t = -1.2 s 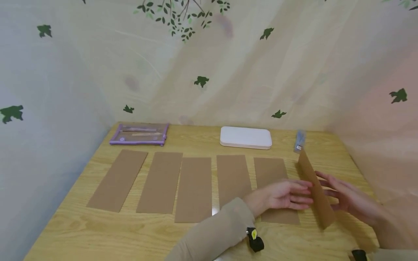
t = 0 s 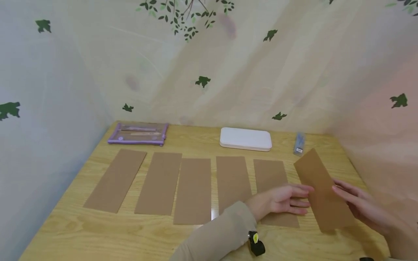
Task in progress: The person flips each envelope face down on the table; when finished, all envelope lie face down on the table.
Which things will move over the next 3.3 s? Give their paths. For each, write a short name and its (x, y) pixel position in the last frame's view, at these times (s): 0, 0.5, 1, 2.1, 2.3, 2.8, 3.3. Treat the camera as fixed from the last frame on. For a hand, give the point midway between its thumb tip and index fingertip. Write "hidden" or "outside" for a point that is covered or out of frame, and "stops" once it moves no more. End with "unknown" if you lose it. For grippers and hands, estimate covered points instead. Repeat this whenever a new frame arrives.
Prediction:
left hand: (312, 192) (310, 190) (310, 191) (309, 191) (308, 191) (309, 190) (305, 182)

